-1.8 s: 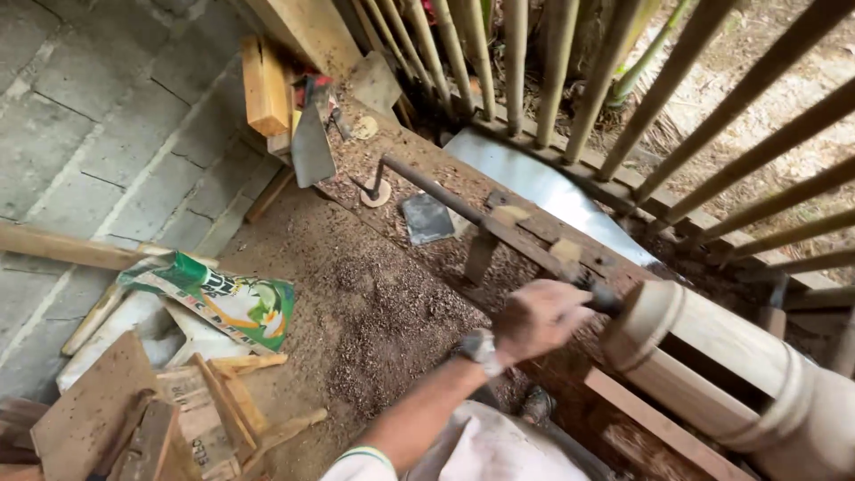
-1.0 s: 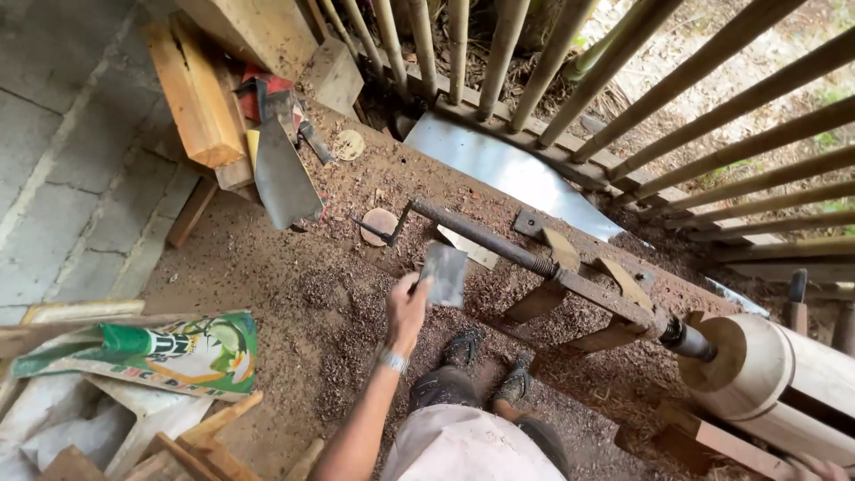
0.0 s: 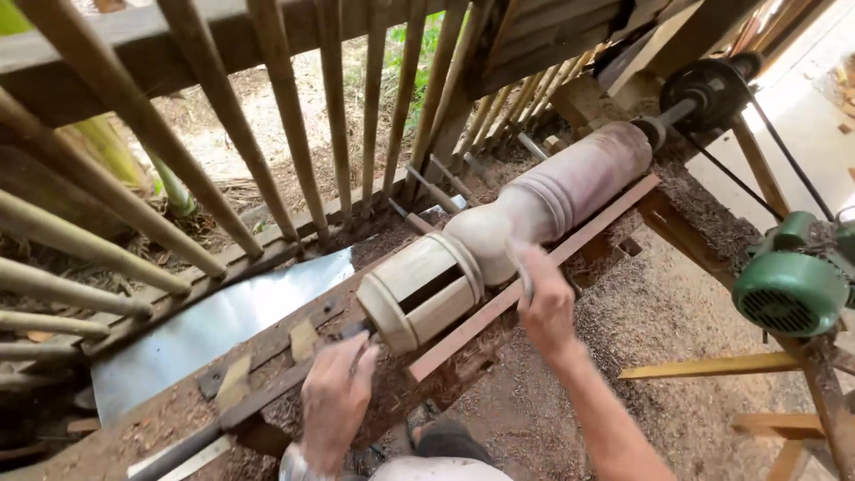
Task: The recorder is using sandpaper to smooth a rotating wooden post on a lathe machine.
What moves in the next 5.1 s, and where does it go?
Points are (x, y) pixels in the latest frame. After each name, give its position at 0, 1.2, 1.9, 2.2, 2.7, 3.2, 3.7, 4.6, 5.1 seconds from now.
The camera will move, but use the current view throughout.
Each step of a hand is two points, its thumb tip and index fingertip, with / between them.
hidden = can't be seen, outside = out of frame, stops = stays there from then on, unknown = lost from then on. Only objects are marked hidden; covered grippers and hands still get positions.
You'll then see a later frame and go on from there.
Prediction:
gray sandpaper sheet: (521, 271) (518, 200) (509, 203) (503, 213) (510, 200) (534, 191) (533, 225) (531, 230) (531, 220)
turned wooden post: (518, 223) (528, 202) (526, 196) (527, 190) (538, 192) (539, 186) (542, 193) (542, 195) (550, 194)
left hand: (370, 352)/(361, 335) (443, 269)/(413, 246) (444, 276)/(415, 248) (446, 280)/(414, 251) (443, 274)/(415, 245) (443, 275)/(414, 245) (434, 276)/(405, 249) (442, 273)/(414, 247) (448, 277)/(423, 248)
right hand: (518, 266)/(508, 247) (498, 225)/(500, 213) (495, 223)/(489, 214) (488, 227)/(486, 218) (487, 221)/(483, 212) (506, 224)/(503, 200) (499, 242)/(507, 214) (508, 246)/(509, 225) (513, 242)/(515, 228)

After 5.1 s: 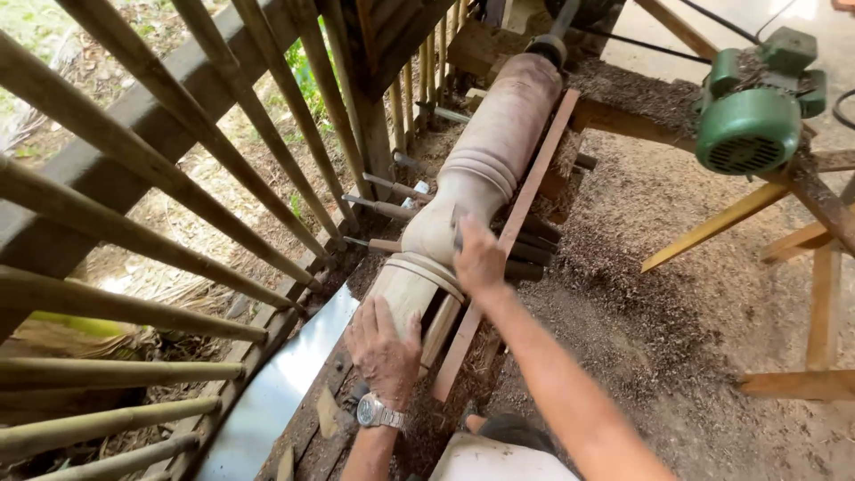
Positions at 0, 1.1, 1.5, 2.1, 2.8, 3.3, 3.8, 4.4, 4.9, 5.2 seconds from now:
gray sandpaper sheet: (462, 228) (465, 249) (459, 250) (460, 213) (458, 246) (439, 189) (424, 227) (449, 239) (481, 247) (517, 236)
left hand: (415, 313)/(377, 296) (418, 312)/(378, 297) (416, 313)/(378, 298) (418, 313)/(378, 299) (418, 314)/(377, 300) (411, 312)/(375, 300) (405, 305)/(375, 298) (358, 321)/(360, 326) (358, 325)/(359, 327) (413, 322)/(382, 319)
right hand: (465, 239)/(460, 224) (459, 258)/(446, 236) (454, 258)/(444, 231) (455, 226)/(452, 224) (453, 248)/(438, 232) (451, 205)/(436, 187) (436, 247)/(409, 238) (455, 273)/(427, 259) (492, 264)/(462, 261) (516, 226)/(503, 221)

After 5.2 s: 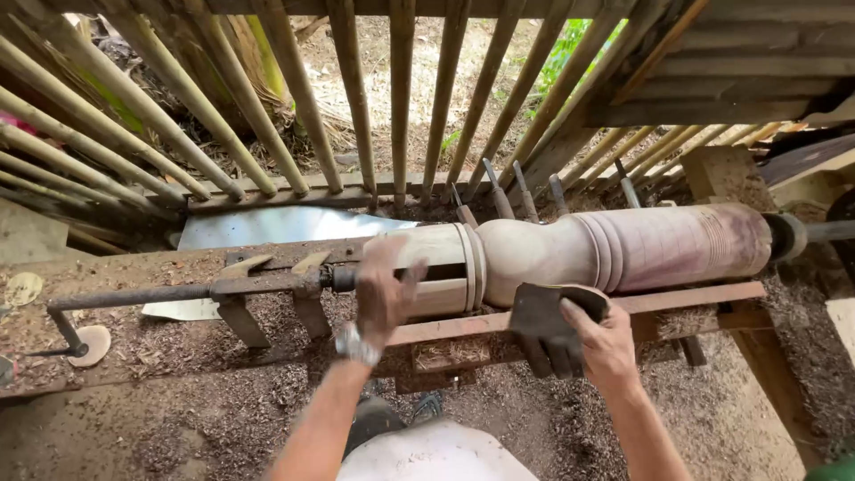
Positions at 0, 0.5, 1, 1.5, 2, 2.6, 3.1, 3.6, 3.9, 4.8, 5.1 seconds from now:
gray sandpaper sheet: (554, 311) (456, 291) (516, 223) (526, 245) (512, 213) (491, 208) (499, 222) (512, 255) (506, 217) (522, 265) (571, 266)
left hand: (425, 265)/(410, 244) (459, 316)/(457, 300) (522, 233)/(512, 217) (526, 282)/(526, 232) (502, 235)/(498, 224) (484, 236)/(481, 212) (490, 249)/(485, 220) (501, 265)/(507, 232) (501, 245)/(492, 221) (515, 277)/(518, 252) (556, 267)/(560, 246)
right hand: (562, 305)/(558, 292) (504, 327)/(492, 324) (660, 246)/(662, 228) (684, 210)/(683, 191) (680, 218)/(674, 200) (674, 220)/(671, 205) (675, 210)/(665, 208) (668, 204)/(664, 202) (661, 208)/(659, 205) (661, 216)/(661, 213) (662, 209)/(661, 208)

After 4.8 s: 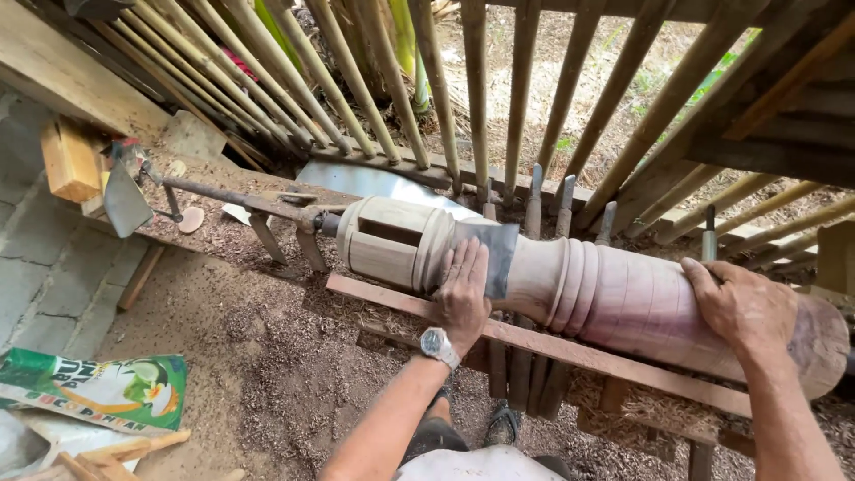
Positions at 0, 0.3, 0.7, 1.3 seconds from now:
gray sandpaper sheet: (485, 258) (530, 275) (483, 336) (544, 340)
left hand: (476, 267)/(484, 244) (514, 271)/(525, 252) (473, 335)/(484, 315) (415, 308)/(425, 301)
right hand: (694, 269)/(710, 269) (697, 260)/(713, 263) (656, 307)/(648, 301) (542, 341)/(551, 329)

